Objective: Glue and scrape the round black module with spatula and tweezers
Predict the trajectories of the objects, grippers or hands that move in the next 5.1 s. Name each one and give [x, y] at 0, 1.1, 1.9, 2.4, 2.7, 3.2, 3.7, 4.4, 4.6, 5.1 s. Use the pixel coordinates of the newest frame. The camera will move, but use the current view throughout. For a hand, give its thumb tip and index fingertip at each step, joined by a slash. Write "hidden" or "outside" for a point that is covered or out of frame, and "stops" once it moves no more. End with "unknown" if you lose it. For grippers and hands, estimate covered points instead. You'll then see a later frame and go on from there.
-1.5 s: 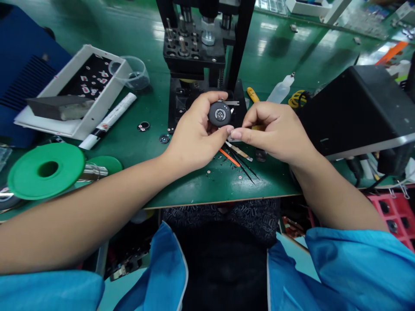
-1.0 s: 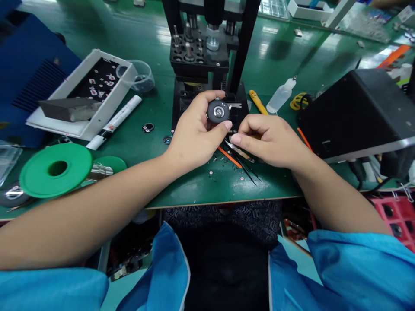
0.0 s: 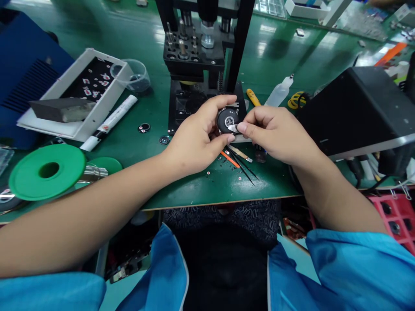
round black module: [228, 120] [228, 130] [228, 134] [229, 136] [231, 140] [229, 136] [231, 139] [231, 138] stops
flat metal spatula: [235, 128] [232, 134] [232, 137] [233, 139] [234, 142] [232, 138] [233, 142] [233, 141] stops
left hand: [229, 140]/[237, 103] [222, 144]/[234, 121] [224, 149]/[235, 126] [223, 152]/[235, 131] [226, 156]/[237, 133] [224, 150]/[234, 127] [224, 153]/[238, 132] [223, 152]/[237, 132] [223, 150]/[237, 128] [222, 148]/[235, 124]
right hand: [229, 127]/[245, 135] [231, 134]/[244, 141] [232, 137]/[245, 143] [232, 139]/[245, 144] [234, 142]/[248, 148] [234, 138]/[247, 143] [233, 142]/[245, 147] [234, 141]/[247, 146] [233, 139]/[244, 146] [232, 139]/[243, 144]

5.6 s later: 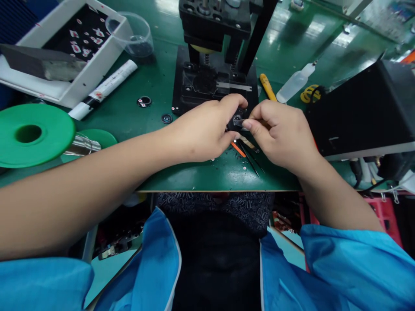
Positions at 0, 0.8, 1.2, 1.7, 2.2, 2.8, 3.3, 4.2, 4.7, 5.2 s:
round black module: [237, 119] [240, 119] [243, 119] [240, 113] [235, 95] [233, 96] [232, 93] [232, 102] [230, 102] [230, 106]
flat metal spatula: [241, 124] hidden hidden hidden [254, 119] hidden hidden [277, 104] [269, 108] [269, 109]
translucent needle-tip glue bottle: [295, 84] [295, 84] [295, 84] [295, 84] [295, 84] [295, 84] [295, 84] [270, 93] [263, 99] [262, 100]
left hand: [230, 133]/[243, 108] [233, 129]/[240, 109] [230, 130]/[239, 116] [233, 128]/[246, 100] [254, 119]/[248, 82] [257, 118]/[244, 82] [261, 122]/[241, 79] [243, 124]/[239, 95] [240, 122]/[233, 97] [242, 124]/[233, 102]
right hand: [240, 122]/[251, 130] [230, 122]/[250, 129] [228, 123]/[252, 131] [262, 88]/[273, 110] [233, 125]/[257, 124] [292, 73]/[297, 79] [294, 75]/[326, 35] [261, 111]/[257, 88] [269, 111]/[246, 87] [271, 109]/[245, 87]

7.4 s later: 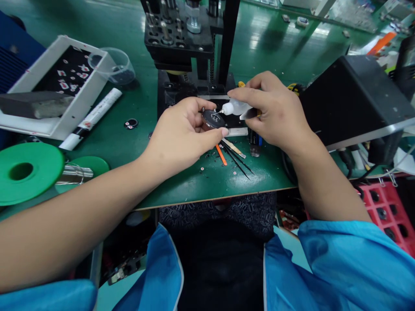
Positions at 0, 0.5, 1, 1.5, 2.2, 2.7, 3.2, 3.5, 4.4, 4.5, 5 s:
round black module: [214, 118] [214, 115] [211, 106] [209, 108] [210, 110] [211, 108] [214, 115] [212, 115] [218, 125] stops
flat metal spatula: [250, 113] [252, 112] [252, 112] [249, 115] [249, 116] [259, 102] [271, 84] [280, 71] [228, 130] stops
translucent needle-tip glue bottle: [238, 106] [239, 104] [241, 102] [240, 105] [239, 105] [256, 90] [253, 99] [253, 92] stops
left hand: [231, 137]/[216, 112] [233, 136]/[220, 104] [228, 131]/[209, 93] [224, 131]/[203, 96] [221, 129]/[211, 98] [224, 128]/[212, 94] [233, 138]/[221, 100] [220, 132]/[222, 102] [220, 142]/[230, 115] stops
right hand: [249, 113]/[225, 97] [250, 113]/[224, 93] [254, 111]/[227, 90] [250, 112]/[226, 92] [245, 112]/[228, 99] [248, 105]/[260, 86] [244, 110]/[256, 95] [261, 84]/[264, 82] [228, 130]/[230, 131] [228, 131]/[232, 133] [225, 130]/[236, 131]

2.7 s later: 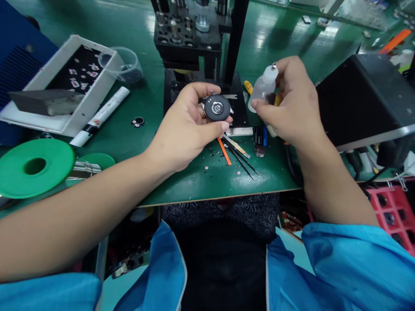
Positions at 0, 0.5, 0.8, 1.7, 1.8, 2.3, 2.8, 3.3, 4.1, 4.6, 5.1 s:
round black module: [217, 107] [219, 114] [218, 114] [223, 124] stops
flat metal spatula: [265, 101] [278, 83] [287, 70] [233, 129] [231, 130] [232, 129] [229, 130] [228, 129] [227, 129] [235, 123] [236, 124]
translucent needle-tip glue bottle: [263, 89] [259, 99] [260, 92] stops
left hand: [230, 127]/[218, 94] [239, 138]/[227, 99] [225, 131]/[227, 101] [225, 141]/[235, 114] [224, 141]/[235, 115] [225, 142]/[235, 114] [225, 139]/[234, 116] [223, 138]/[231, 113] [222, 136]/[229, 111] [223, 135]/[235, 112] [226, 135]/[234, 113]
right hand: [254, 104]/[267, 86] [249, 109]/[261, 95] [268, 84]/[271, 81] [233, 129]/[235, 131] [233, 130]/[237, 132] [230, 129]/[241, 131] [225, 132]/[242, 132] [221, 130]/[241, 130] [219, 131]/[238, 130] [219, 128]/[239, 125] [218, 125]/[242, 127]

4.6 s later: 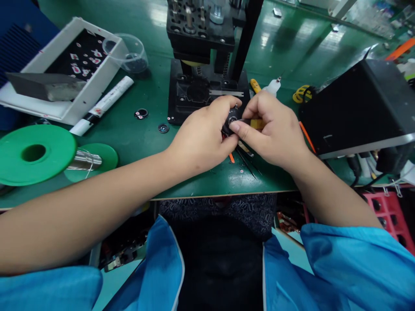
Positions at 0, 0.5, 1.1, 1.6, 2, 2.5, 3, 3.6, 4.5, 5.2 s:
round black module: [231, 119] [230, 121] [230, 122] [226, 111] [228, 115] [229, 120] [234, 126] [233, 131] [218, 103] [228, 112]
flat metal spatula: [241, 121] [243, 122] [249, 122] [243, 113] [238, 117] [240, 120] [244, 127] [244, 137] [250, 108] [239, 116]
left hand: [228, 132]/[241, 109] [231, 132]/[240, 111] [228, 133]/[236, 111] [232, 125]/[235, 95] [231, 128]/[240, 99] [229, 130]/[240, 107] [231, 137]/[243, 122] [230, 144]/[241, 131] [229, 119]/[225, 90] [231, 133]/[241, 96]
right hand: [225, 125]/[245, 123] [224, 122]/[248, 125] [223, 119]/[246, 121] [230, 124]/[245, 114] [234, 119]/[243, 121] [236, 126]/[245, 125] [227, 132]/[247, 132] [218, 149]/[245, 138] [233, 120]/[247, 112] [243, 119]/[245, 121]

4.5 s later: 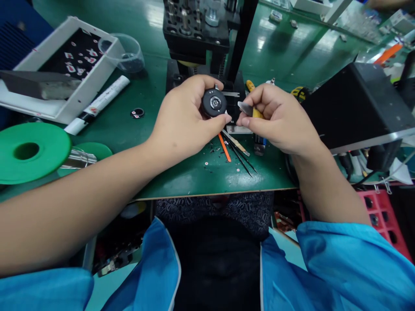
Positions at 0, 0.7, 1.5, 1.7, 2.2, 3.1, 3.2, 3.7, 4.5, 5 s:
round black module: [214, 103] [224, 111] [227, 112] [228, 114] [228, 113] [223, 107] [223, 108] [225, 110] [227, 117] [228, 118]
flat metal spatula: [245, 108] [235, 116] [234, 117] [235, 119] [237, 116] [238, 116] [234, 114] [233, 116] [234, 121] [233, 122]
left hand: [225, 118]/[222, 90] [228, 133]/[237, 96] [226, 133]/[238, 94] [229, 133]/[240, 98] [226, 130]/[240, 99] [226, 128]/[232, 93] [227, 131]/[233, 95] [227, 130]/[235, 95] [227, 135]/[241, 102] [224, 138]/[240, 107]
right hand: [229, 119]/[242, 112] [238, 119]/[241, 120] [235, 119]/[242, 120] [232, 120]/[244, 122] [224, 122]/[242, 122] [226, 132]/[241, 118] [229, 118]/[240, 117] [232, 117]/[242, 120] [229, 125]/[247, 124] [229, 127]/[248, 126]

